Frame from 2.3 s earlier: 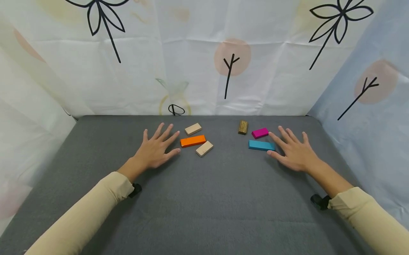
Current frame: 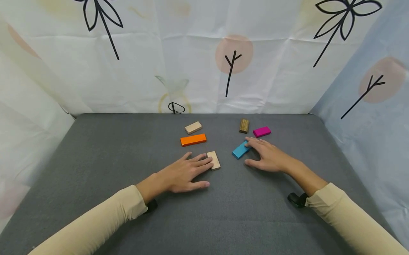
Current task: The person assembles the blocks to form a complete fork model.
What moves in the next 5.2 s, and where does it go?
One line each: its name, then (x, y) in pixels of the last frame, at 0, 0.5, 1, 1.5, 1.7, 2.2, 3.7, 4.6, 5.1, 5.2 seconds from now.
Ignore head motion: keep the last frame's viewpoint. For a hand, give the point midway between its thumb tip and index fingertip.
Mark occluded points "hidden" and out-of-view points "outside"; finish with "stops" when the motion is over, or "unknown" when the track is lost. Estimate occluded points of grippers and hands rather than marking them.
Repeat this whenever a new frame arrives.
light wooden block: (213, 160) (218, 167) (222, 171) (227, 175) (228, 175) (228, 176) (229, 185) stops
long blue block: (243, 149) (241, 149) (239, 148) (231, 150) (229, 152) (227, 155) (227, 161) stops
left hand: (211, 174) (215, 182) unknown
right hand: (244, 153) (244, 153) (239, 153) (233, 156) (230, 158) (228, 160) (228, 168) (228, 171) stops

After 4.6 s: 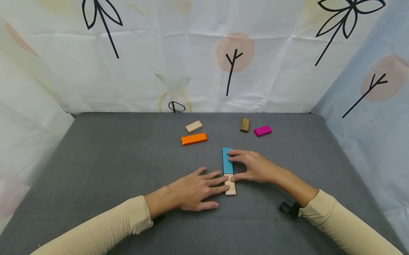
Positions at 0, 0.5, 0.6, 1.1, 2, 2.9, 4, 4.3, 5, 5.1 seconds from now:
long orange block: (194, 139) (194, 139) (194, 139) (194, 139) (194, 139) (199, 139) (218, 141) (219, 141) (222, 142) (222, 143)

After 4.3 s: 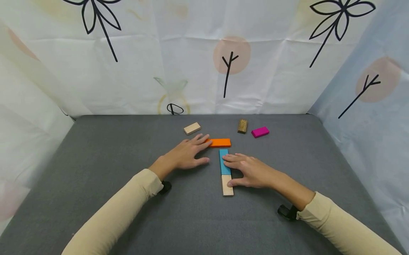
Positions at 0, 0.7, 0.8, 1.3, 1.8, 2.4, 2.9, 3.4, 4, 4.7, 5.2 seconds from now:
long orange block: (217, 142) (219, 143) (220, 143) (223, 144) stops

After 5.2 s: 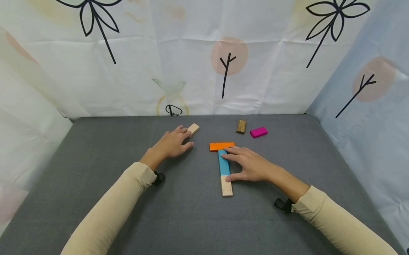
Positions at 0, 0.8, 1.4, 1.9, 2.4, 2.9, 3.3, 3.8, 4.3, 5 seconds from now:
light wooden block: (192, 130) (198, 131) (202, 132) (207, 134) stops
left hand: (191, 138) (197, 139) (203, 142) (208, 144) (210, 146) (210, 147) (210, 146) (211, 146) (216, 160) (226, 172)

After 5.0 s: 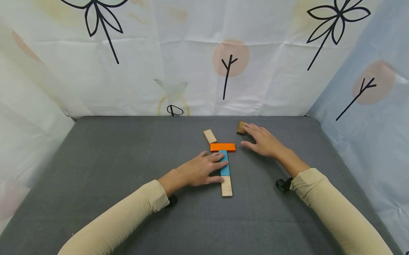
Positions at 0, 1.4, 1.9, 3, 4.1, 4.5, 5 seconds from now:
dark brown wooden block: (242, 127) (231, 130) (226, 132) (223, 136) stops
right hand: (242, 136) (231, 138) (227, 138) (224, 145) stops

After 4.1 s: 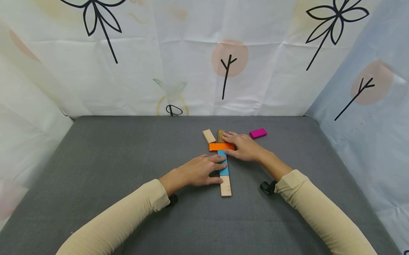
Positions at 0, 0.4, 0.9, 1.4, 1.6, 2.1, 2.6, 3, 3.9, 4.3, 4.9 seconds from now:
magenta block: (258, 134) (258, 134) (258, 134) (258, 134) (257, 133) (255, 133) (247, 133) (241, 134) (233, 136) stops
right hand: (223, 145) (222, 145) (222, 146) (237, 140) (249, 137) (252, 139) (246, 141) (240, 142) (234, 145) stops

